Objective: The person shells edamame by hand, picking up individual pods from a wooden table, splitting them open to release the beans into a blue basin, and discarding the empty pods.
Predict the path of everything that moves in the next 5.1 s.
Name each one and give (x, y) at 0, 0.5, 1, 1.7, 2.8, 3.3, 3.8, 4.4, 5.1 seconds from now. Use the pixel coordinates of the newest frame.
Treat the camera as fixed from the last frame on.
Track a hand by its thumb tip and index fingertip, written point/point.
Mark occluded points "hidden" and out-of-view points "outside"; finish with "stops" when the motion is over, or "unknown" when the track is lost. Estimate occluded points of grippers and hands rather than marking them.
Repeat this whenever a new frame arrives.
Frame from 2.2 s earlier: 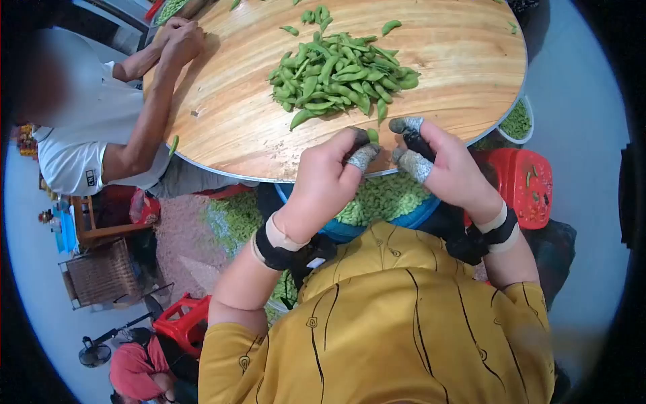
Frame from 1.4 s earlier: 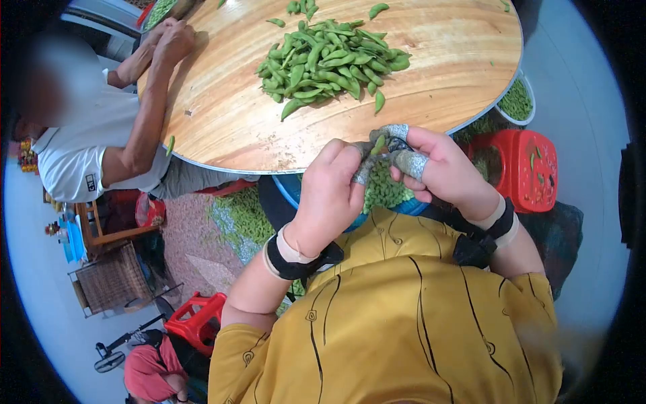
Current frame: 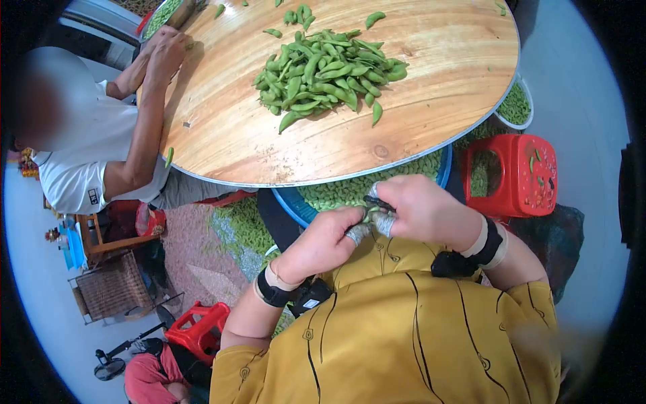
small black shelling blade: (381, 203) (376, 190) (385, 188) (387, 196) (366, 167) (394, 181) (388, 196) (396, 172) (387, 204)
green edamame pod: (367, 215) (352, 196) (360, 211) (359, 197) hidden hidden hidden hidden hidden
green edamame pod: (376, 112) (376, 112) (376, 112) (376, 112) hidden hidden (361, 192) (374, 172) hidden
left hand: (363, 229)/(365, 226) (344, 215)/(356, 214) (354, 223)/(367, 228) (349, 201)/(363, 199) (331, 223)/(338, 213) (368, 210)/(377, 195) (354, 203)/(361, 199) (349, 180)/(368, 181) (313, 234)/(310, 228)
right hand: (383, 218)/(384, 201) (376, 204)/(376, 190) (374, 209)/(371, 200) (390, 204)/(388, 193) (349, 190)/(347, 180) (387, 196)/(379, 188) (387, 211)/(378, 204) (395, 185)/(367, 169) (388, 205)/(383, 196)

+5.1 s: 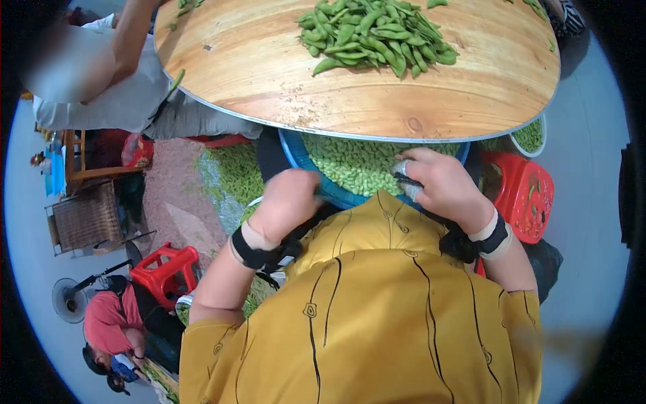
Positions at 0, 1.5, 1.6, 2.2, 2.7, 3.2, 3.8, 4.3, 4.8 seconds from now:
small black shelling blade: (407, 180) (464, 204) (461, 196) (441, 145) (442, 155) (436, 158) (412, 170) (448, 64) (452, 120)
green edamame pod: (326, 66) (415, 135) (401, 118) (410, 136) (409, 147) (408, 155) (374, 174) hidden hidden
left hand: (317, 192)/(315, 185) (413, 147)/(426, 132) (413, 141)/(424, 122) (398, 152)/(405, 142) (391, 147)/(406, 150) (397, 159)/(404, 166) (365, 177)/(358, 179) (354, 175)/(344, 167) (409, 108)/(418, 104)
right hand: (407, 181)/(405, 171) (437, 144)/(426, 152) (439, 144)/(426, 144) (439, 158)/(416, 132) (424, 158)/(410, 128) (419, 169)/(416, 154) (415, 176)/(418, 158) (440, 68)/(451, 68) (442, 134)/(431, 122)

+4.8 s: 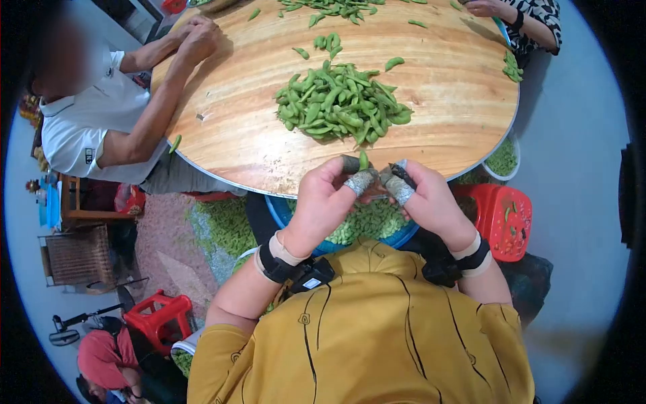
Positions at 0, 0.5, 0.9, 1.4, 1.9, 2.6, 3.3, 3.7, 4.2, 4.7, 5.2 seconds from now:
small black shelling blade: (403, 176) (400, 183) (395, 191) (391, 194) (389, 208) (378, 221) (377, 223) (413, 177) (401, 179) (401, 196) (397, 197)
green edamame pod: (363, 161) (377, 173) (380, 189) (372, 191) (377, 235) hidden hidden hidden hidden hidden hidden
green edamame pod: hidden hidden hidden hidden hidden hidden hidden (378, 163) (375, 192) (373, 190) (379, 195)
left hand: (363, 175)/(372, 169) (370, 192)/(376, 184) (369, 203)/(374, 196) (368, 203)/(368, 197) (364, 230)/(370, 233) (354, 241)/(354, 239) (344, 168)/(341, 159) (355, 187)/(361, 177) (352, 208)/(361, 192) (367, 205)/(373, 197) (363, 203)/(369, 197)
right hand: (395, 190)/(385, 181) (402, 200)/(381, 171) (396, 199)/(376, 185) (394, 210)/(369, 187) (377, 219)/(374, 208) (369, 230)/(373, 222) (370, 233)/(373, 223) (398, 186)/(393, 185) (391, 195)/(385, 192) (402, 210)/(380, 184) (396, 207)/(376, 189)

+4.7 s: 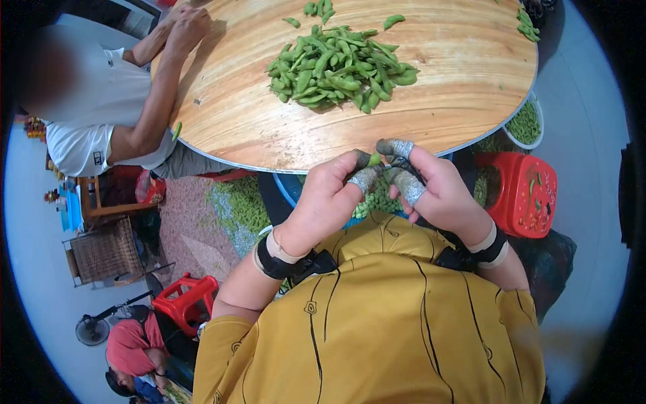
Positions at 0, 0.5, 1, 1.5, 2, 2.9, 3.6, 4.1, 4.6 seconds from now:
small black shelling blade: (406, 166) (402, 167) (390, 177) (390, 190) (381, 203) (396, 173) (389, 206) (380, 196) (401, 102)
green edamame pod: (374, 160) (381, 165) (373, 179) (367, 191) (371, 211) (369, 206) (360, 216) (288, 199) hidden
left hand: (368, 176)/(375, 168) (364, 175)/(371, 167) (355, 196)/(353, 188) (358, 191)/(368, 208) (358, 222)/(368, 224) (352, 207)/(374, 204) (346, 220)/(358, 170) (278, 211)/(282, 190) (316, 181)/(322, 157)
right hand: (407, 181)/(381, 153) (401, 178)/(378, 159) (390, 190)/(369, 178) (392, 195)/(374, 189) (384, 217)/(391, 204) (386, 194)/(376, 190) (372, 218)/(378, 205) (373, 215)/(364, 196) (393, 115)/(397, 101)

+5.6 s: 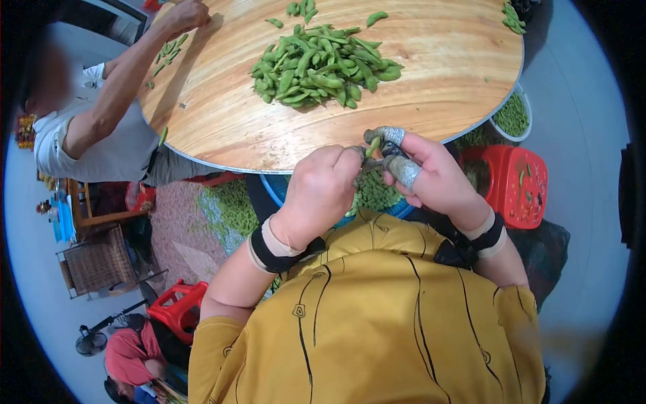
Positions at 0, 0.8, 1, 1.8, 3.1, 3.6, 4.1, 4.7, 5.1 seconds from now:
small black shelling blade: (395, 151) (397, 150) (396, 154) (382, 178) (393, 101) (404, 98) (389, 142) hidden hidden
green edamame pod: (373, 147) (372, 153) (376, 155) (367, 184) (254, 196) hidden hidden hidden hidden
green edamame pod: hidden hidden hidden hidden hidden (371, 96) (361, 172) (388, 147) (390, 151)
left hand: (349, 165)/(356, 154) (362, 173)/(371, 170) (366, 177)/(378, 173) (361, 198)/(365, 198) (261, 208)/(247, 209) (235, 198)/(228, 195) (348, 181)/(353, 166) (373, 163)/(383, 167) (381, 165)/(391, 160)
right hand: (393, 162)/(371, 142) (396, 164)/(371, 145) (397, 164)/(371, 151) (384, 190)/(382, 171) (381, 117)/(387, 102) (387, 107)/(393, 103) (374, 166)/(369, 164) (501, 151)/(496, 155) (456, 167)/(452, 146)

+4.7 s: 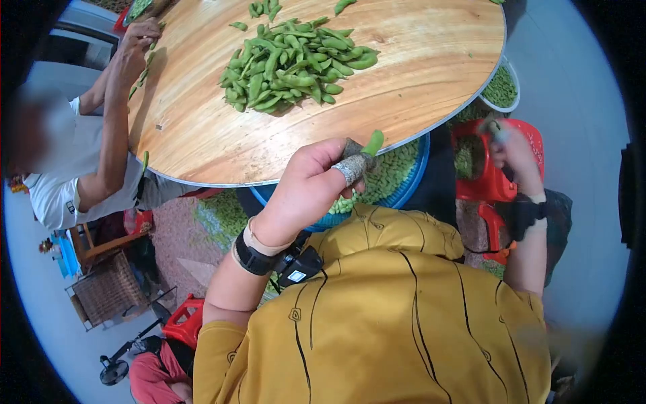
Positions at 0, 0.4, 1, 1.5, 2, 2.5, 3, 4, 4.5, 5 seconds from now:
small black shelling blade: hidden hidden (416, 162) (397, 157) (384, 153) (373, 155) (396, 160) (350, 93) (387, 150) (375, 160)
green edamame pod: (372, 143) (375, 146) (383, 161) (373, 163) (359, 157) (347, 152) (350, 162) hidden hidden hidden
green edamame pod: hidden hidden hidden hidden hidden hidden hidden (331, 101) (352, 178) (344, 156)
left hand: (358, 163)/(369, 165) (367, 164)/(377, 156) (367, 177)/(378, 161) (358, 177)/(369, 176) (336, 169)/(363, 166) (332, 175)/(336, 156) (346, 178)/(361, 171) (280, 224)/(275, 209) (342, 176)/(355, 183) (337, 172)/(342, 170)
right hand: (495, 128)/(489, 132) (449, 154)/(442, 131) (416, 174)/(389, 149) (401, 173)/(368, 156) (389, 163)/(351, 146) (377, 171)/(349, 157) (381, 179)/(360, 161) (348, 104)/(350, 90) (370, 179)/(359, 153) (374, 174)/(340, 146)

